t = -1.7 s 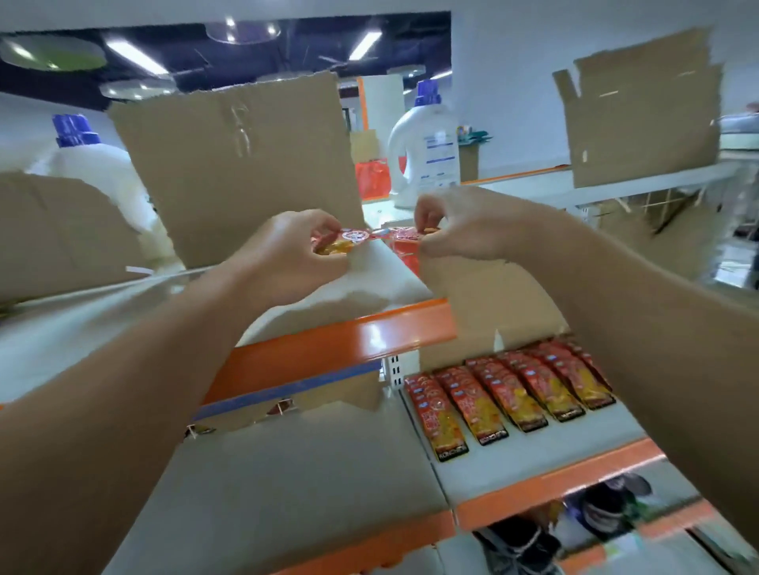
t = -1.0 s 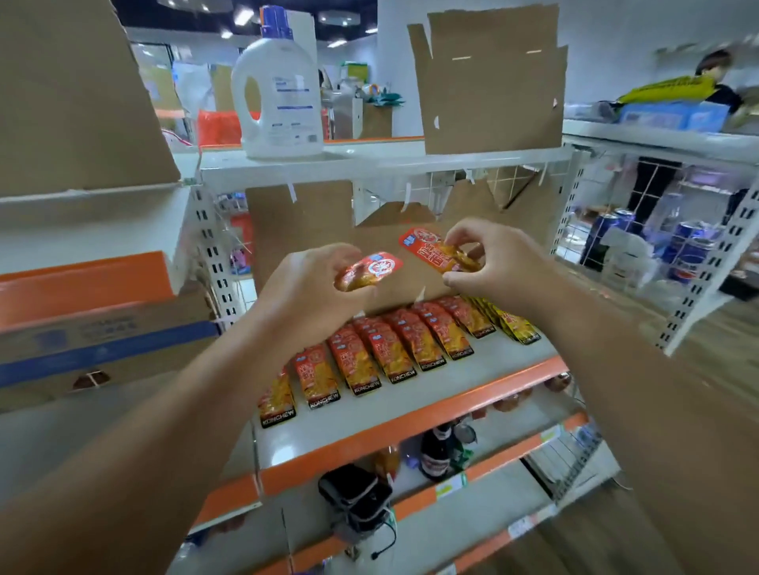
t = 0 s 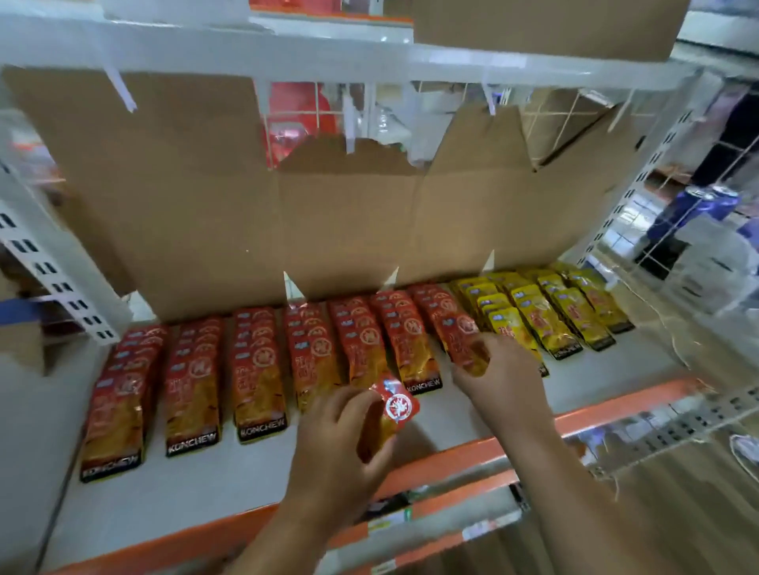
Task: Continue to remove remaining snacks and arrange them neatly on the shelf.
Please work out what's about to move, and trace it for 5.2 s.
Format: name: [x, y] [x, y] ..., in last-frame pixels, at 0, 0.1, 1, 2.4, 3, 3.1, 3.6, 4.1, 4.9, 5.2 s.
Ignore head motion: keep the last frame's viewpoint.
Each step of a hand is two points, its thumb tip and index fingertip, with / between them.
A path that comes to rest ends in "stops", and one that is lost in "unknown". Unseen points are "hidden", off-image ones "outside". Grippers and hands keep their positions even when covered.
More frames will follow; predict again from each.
red snack packet: [382, 421] [382, 416] [382, 404] [318, 419] [115, 433] [113, 431] [124, 420] [123, 421] [116, 433] [116, 433]
left hand: [395, 443]/[380, 400] [398, 434]/[378, 394] [403, 414]/[375, 385] [336, 427]/[307, 399] [140, 431]/[85, 424] [133, 426]/[76, 420] [142, 410]/[86, 409] [151, 405]/[84, 402] outside unknown
right hand: [449, 359]/[465, 360] [453, 352]/[471, 355] [440, 333]/[462, 326] [413, 351]/[419, 349] [232, 415]/[245, 411] [225, 417]/[236, 416] [222, 415]/[231, 417] [224, 411]/[234, 408] [77, 282]/[76, 255] unknown

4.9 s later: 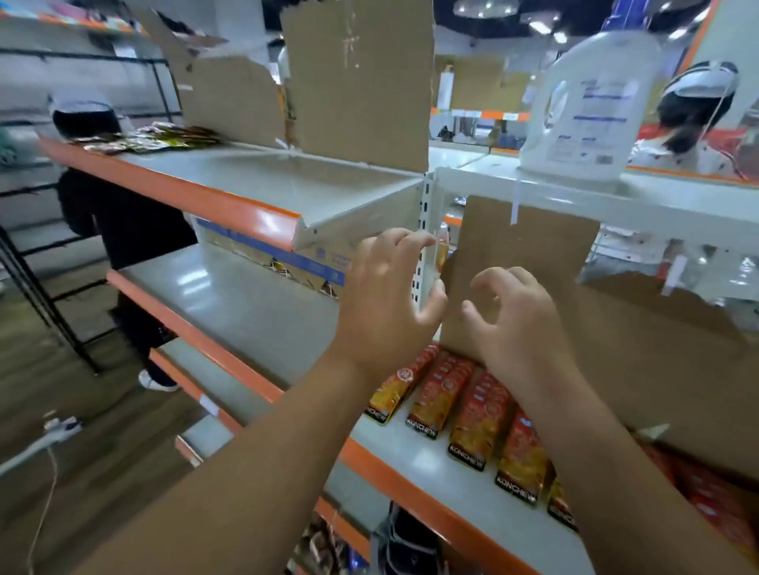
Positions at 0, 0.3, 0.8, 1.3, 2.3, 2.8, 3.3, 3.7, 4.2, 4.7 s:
red snack packet: hidden hidden hidden hidden [126, 156] [140, 157] [164, 135] [174, 162] [161, 157] [168, 149]
yellow snack packet: hidden hidden hidden hidden [161, 151] [224, 159] [228, 159] [232, 156] [231, 159] [224, 151]
left hand: [435, 284]/[429, 245] [340, 153]/[334, 123] [45, 115]/[54, 107] [47, 103]/[55, 103] [121, 150]/[138, 151] [138, 162]/[162, 150] [164, 137]/[163, 140] [183, 145]/[191, 145] [170, 155]/[191, 144] [179, 151]/[190, 132]
right hand: [465, 302]/[470, 291] [386, 193]/[387, 167] [124, 110]/[135, 105] [124, 105]/[132, 108] [143, 153]/[160, 144] [213, 159]/[230, 156] [214, 158]/[231, 157] [221, 158]/[233, 157] [217, 157]/[236, 153] [212, 151]/[229, 144]

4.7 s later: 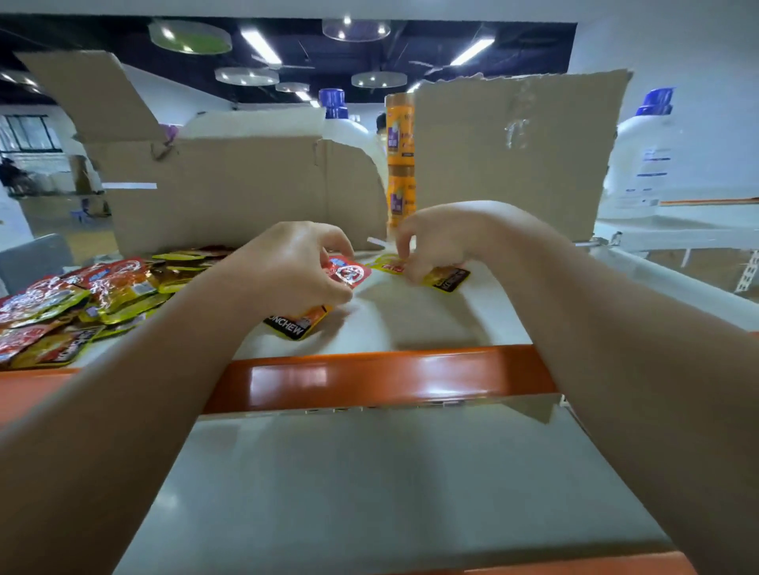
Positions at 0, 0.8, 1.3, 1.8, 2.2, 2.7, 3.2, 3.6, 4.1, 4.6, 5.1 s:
red snack packet: [318, 296] outside outside outside [705, 457] [682, 457] [677, 458] [693, 453] [695, 465] stops
yellow snack packet: [420, 272] outside outside outside outside outside outside outside outside outside outside
left hand: [355, 294]/[359, 258] outside outside outside [740, 463]/[719, 467] [709, 455]/[698, 461] [704, 453]/[688, 459] [729, 448]/[701, 446] outside outside outside
right hand: [406, 278]/[407, 260] outside outside outside outside outside outside outside outside outside outside

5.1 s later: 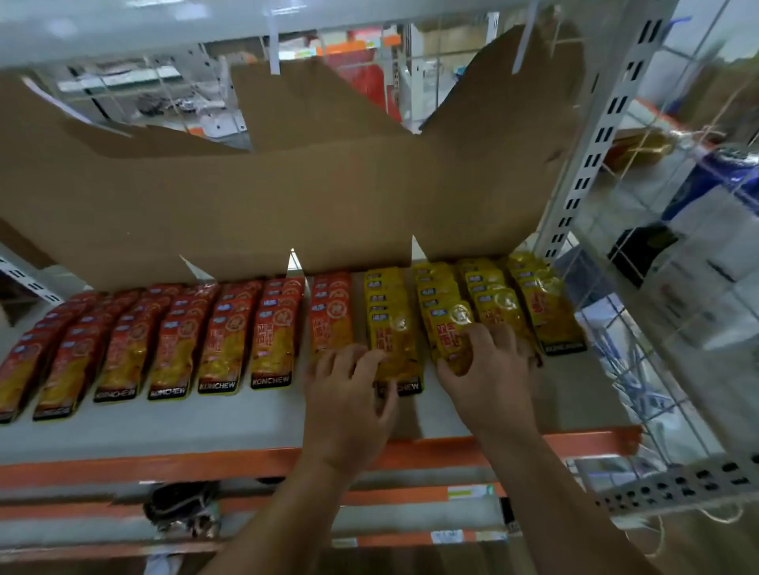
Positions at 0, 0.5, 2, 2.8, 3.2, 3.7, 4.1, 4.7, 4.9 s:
yellow snack packet: [454, 336] [449, 338] [449, 335] [448, 333] [432, 326] [432, 326] hidden hidden hidden
left hand: [389, 382]/[381, 357] [392, 387]/[387, 356] [402, 400]/[398, 374] [398, 392]/[393, 351] [333, 382]/[326, 337] outside unknown
right hand: [439, 363]/[465, 338] [429, 360]/[457, 334] [430, 357]/[457, 330] [432, 353]/[462, 331] [365, 351]/[392, 321] outside unknown

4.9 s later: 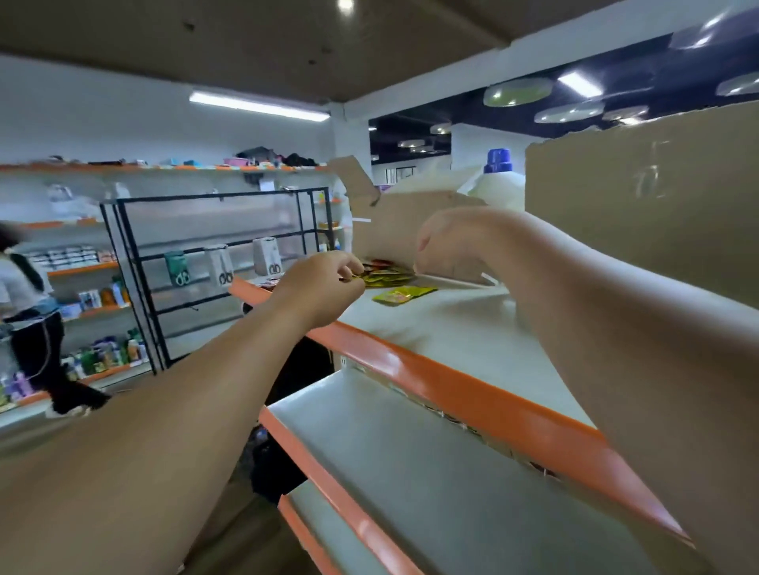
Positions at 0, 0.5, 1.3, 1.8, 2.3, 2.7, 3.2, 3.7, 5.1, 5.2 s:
yellow snack packet: [404, 294] [404, 294] [411, 260] [444, 308] [461, 309] [449, 304] [434, 296] [470, 307] hidden hidden
yellow snack packet: hidden hidden hidden [388, 263] [381, 290] [375, 296] [378, 294] [404, 300] outside hidden
left hand: [359, 281]/[365, 271] [373, 266]/[383, 261] [377, 260]/[388, 265] [381, 228]/[389, 231] [382, 270]/[390, 271] [378, 303]/[398, 291] [380, 302]/[400, 293] [405, 307]/[426, 295] outside unknown
right hand: [416, 266]/[425, 260] [391, 280]/[407, 273] [408, 238]/[404, 242] [442, 284]/[448, 285] [456, 305]/[480, 293] [434, 309]/[444, 291] [427, 305]/[434, 292] [476, 300]/[462, 317] unknown

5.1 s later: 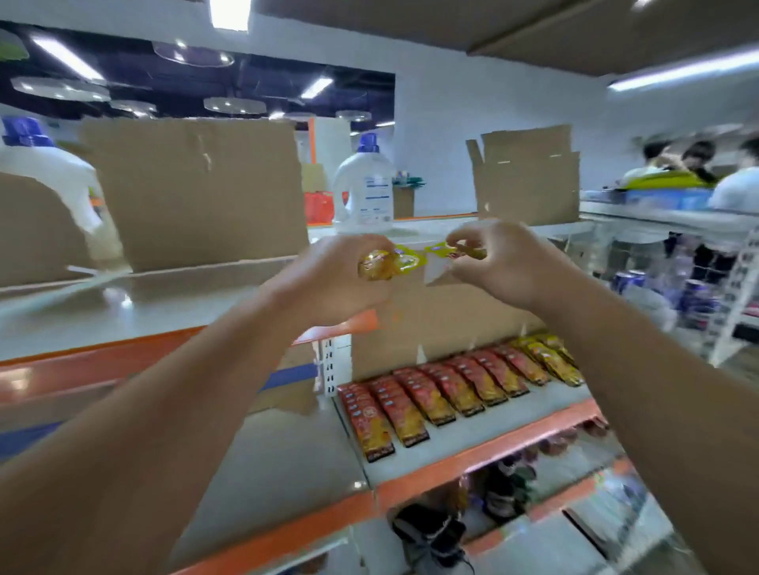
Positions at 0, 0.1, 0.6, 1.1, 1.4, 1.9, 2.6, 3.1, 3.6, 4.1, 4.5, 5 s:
yellow snack packet: [454, 250] [534, 262] [631, 336] [607, 352] [620, 339] [605, 344] [597, 343] [594, 345] [598, 345] [605, 346] stops
yellow snack packet: [389, 262] [458, 275] [557, 322] [549, 340] [567, 341] [592, 366] [587, 366] [590, 366] [588, 367] [590, 362] [588, 362] [608, 333]
left hand: [393, 285]/[401, 259] [455, 301]/[463, 273] [569, 337]/[560, 298] [558, 351]/[549, 333] [573, 350]/[562, 336] [607, 374]/[583, 361] [600, 375]/[576, 361] [601, 374]/[578, 361] [601, 375]/[576, 362] [612, 381]/[586, 363] [613, 383]/[589, 362] [605, 381]/[583, 368]
right hand: [450, 265]/[444, 256] [532, 275]/[517, 266] [628, 345]/[622, 317] [595, 358]/[601, 345] [608, 342]/[615, 332] [599, 348]/[603, 342] [591, 345]/[594, 339] [588, 348]/[591, 341] [593, 343]/[595, 342] [597, 369]/[591, 362] [595, 374]/[591, 357] [604, 339]/[609, 338]

